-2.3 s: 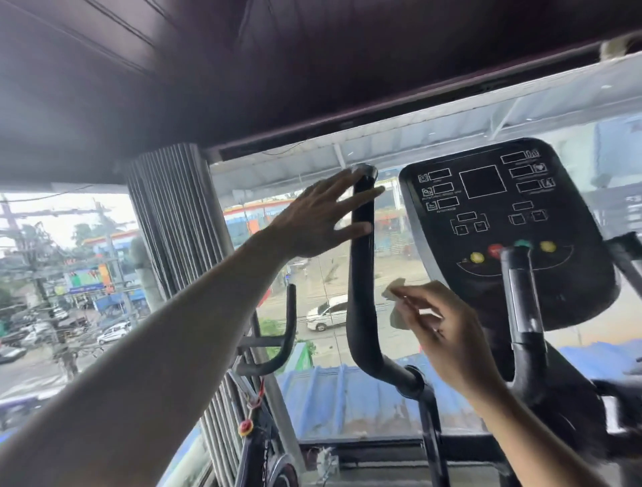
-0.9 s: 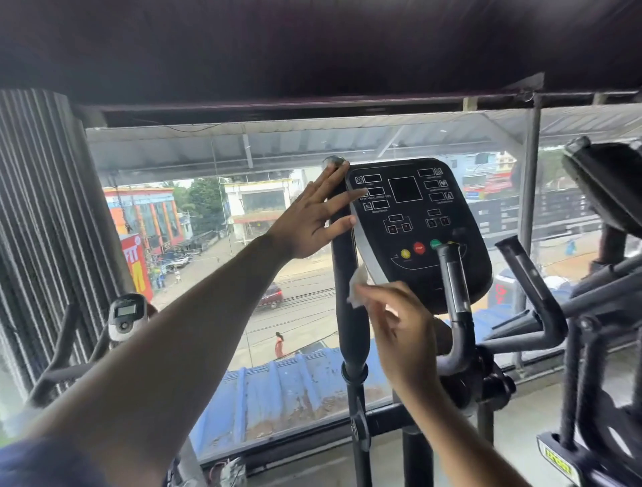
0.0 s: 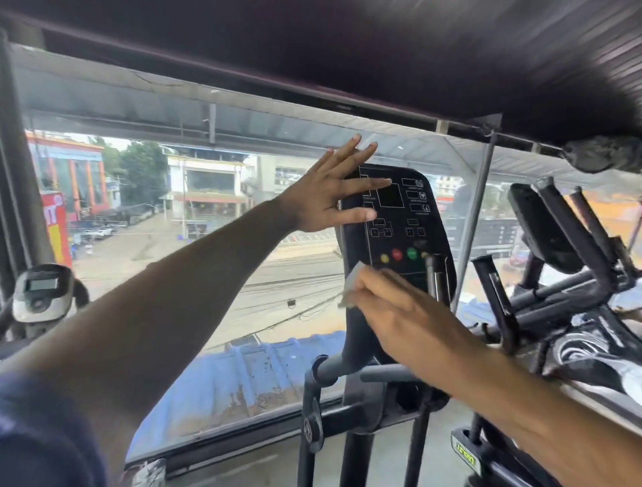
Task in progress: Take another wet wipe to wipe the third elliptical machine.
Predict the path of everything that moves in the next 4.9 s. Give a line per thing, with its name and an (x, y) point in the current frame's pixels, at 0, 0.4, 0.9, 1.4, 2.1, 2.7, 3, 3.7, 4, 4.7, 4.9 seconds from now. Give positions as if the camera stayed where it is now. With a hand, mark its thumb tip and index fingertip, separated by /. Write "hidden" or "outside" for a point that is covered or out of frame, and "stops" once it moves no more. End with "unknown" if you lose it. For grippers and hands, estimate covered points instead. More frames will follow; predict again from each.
crumpled white wet wipe: (352, 282) (336, 264) (342, 259) (321, 280) (361, 274) (388, 303) (378, 269) (351, 198) (349, 181) (319, 189) (327, 185)
left hand: (374, 210)/(385, 178) (374, 208)/(384, 179) (375, 208)/(385, 179) (374, 206)/(384, 181) (371, 202)/(383, 181) (372, 197)/(376, 172) (370, 237)/(359, 187) (408, 282)/(375, 216) (404, 279)/(376, 218) (399, 287)/(373, 233) (400, 285)/(375, 231)
right hand: (375, 312)/(347, 307) (344, 291)/(343, 298) (354, 290)/(346, 295) (337, 273)/(337, 281) (376, 286)/(361, 274) (401, 296)/(393, 291) (381, 269)/(376, 270) (348, 208)/(344, 191) (345, 185)/(338, 177) (336, 195)/(321, 185) (341, 178)/(328, 172)

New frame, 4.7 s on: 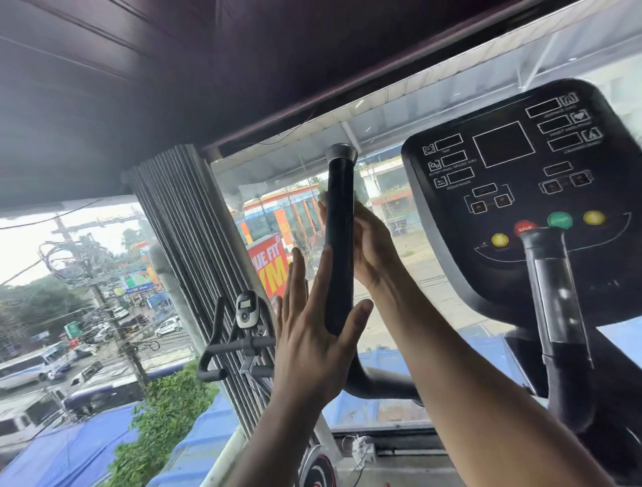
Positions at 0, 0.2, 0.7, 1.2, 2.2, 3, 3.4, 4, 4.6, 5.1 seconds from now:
crumpled white wet wipe: (323, 201) (333, 192) (358, 170) (356, 191) (362, 224) hidden hidden (364, 328) (333, 319) (323, 320)
left hand: (369, 305)/(329, 246) (367, 303)/(328, 244) (364, 300)/(328, 245) (360, 299)/(326, 245) (382, 332)/(317, 263) unknown
right hand: (343, 200)/(328, 194) (339, 181)/(327, 180) (344, 176)/(342, 177) (356, 184)/(354, 184) (354, 218)/(352, 214) unknown

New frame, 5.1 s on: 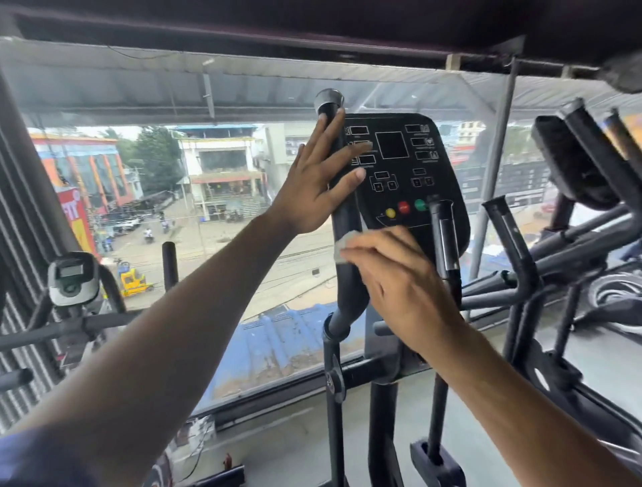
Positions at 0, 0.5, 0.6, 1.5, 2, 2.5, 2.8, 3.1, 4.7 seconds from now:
crumpled white wet wipe: (345, 246) (339, 231) (342, 261) (374, 302) (376, 296) (333, 305) (345, 316) (355, 323) (329, 308)
left hand: (362, 169)/(366, 148) (357, 164)/(368, 144) (355, 163)/(368, 144) (377, 255)/(336, 190) (376, 263)/(340, 199) (385, 265)/(354, 207) (376, 263)/(350, 211) (377, 265)/(352, 213) (390, 275)/(353, 212)
right hand: (362, 263)/(347, 254) (351, 251)/(339, 250) (347, 277)/(339, 281) (374, 305)/(369, 295) (381, 294)/(379, 290) (354, 312)/(348, 305) (353, 324)/(345, 315) (358, 317)/(349, 309) (341, 307)/(340, 314)

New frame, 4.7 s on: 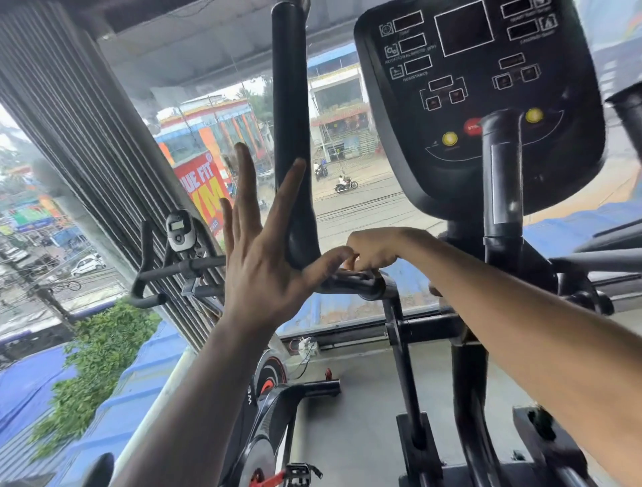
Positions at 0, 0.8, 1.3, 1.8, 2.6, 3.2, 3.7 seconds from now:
crumpled white wet wipe: (347, 267) (344, 269) hidden hidden hidden (371, 284) (366, 335)
right hand: (365, 266)/(357, 275) (355, 261)/(349, 275) (331, 264)/(329, 266) (338, 262)/(339, 267) (340, 245)/(332, 258) (373, 276)/(363, 267) (368, 333)/(363, 323)

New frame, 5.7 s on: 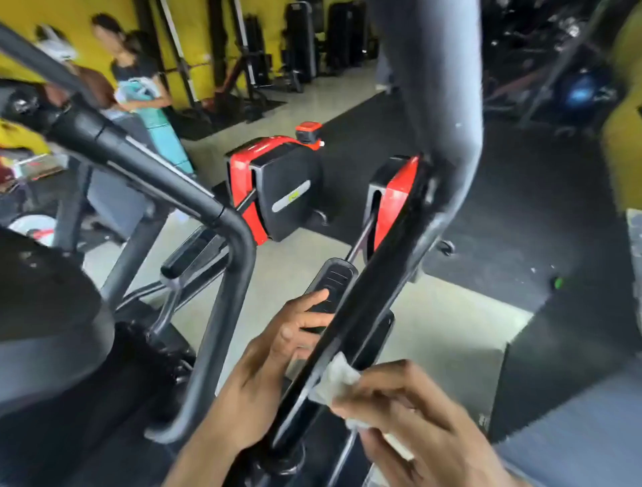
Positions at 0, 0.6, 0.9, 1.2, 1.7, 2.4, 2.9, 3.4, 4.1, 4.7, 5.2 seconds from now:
crumpled white wet wipe: (339, 387) (366, 361) (361, 366) (301, 434) (343, 368) (348, 348) (317, 400) (350, 355) (452, 221) (483, 180) (484, 125)
left hand: (295, 338)/(330, 304) outside/(253, 351) outside/(253, 414) outside/(238, 409) outside/(243, 409) outside/(243, 413) outside/(253, 410) outside/(252, 408) (275, 343)/(218, 153) unknown
right hand: (328, 417)/(316, 395) (375, 375)/(366, 355) (364, 393)/(349, 372) (321, 449)/(301, 431) (352, 383)/(342, 363) (367, 374)/(346, 349) (336, 421)/(314, 401) (358, 382)/(342, 362) (463, 245)/(444, 227) (493, 182)/(474, 167) (501, 127)/(474, 138)

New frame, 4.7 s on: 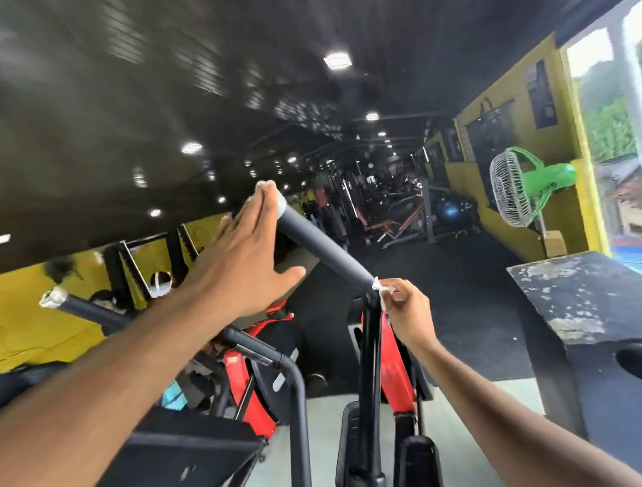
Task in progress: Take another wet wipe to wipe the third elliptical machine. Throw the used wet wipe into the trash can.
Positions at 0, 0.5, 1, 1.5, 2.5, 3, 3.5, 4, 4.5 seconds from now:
crumpled white wet wipe: (381, 288) (368, 275) (361, 267) (353, 256) (294, 206) (285, 228) (410, 326) (484, 369) (581, 378)
left hand: (305, 260)/(266, 171) (300, 261)/(270, 183) (291, 266)/(269, 181) (277, 260)/(263, 178) (243, 254)/(259, 175) (234, 246)/(230, 173) (368, 377)/(359, 322) (493, 430)/(467, 382) (542, 407)/(532, 385)
right hand: (385, 287)/(376, 286) (373, 273)/(368, 279) (364, 275)/(353, 266) (358, 258)/(341, 249) (300, 200)/(284, 203) (308, 239)/(288, 231) (420, 328)/(402, 322) (495, 380)/(482, 367) (576, 373)/(580, 373)

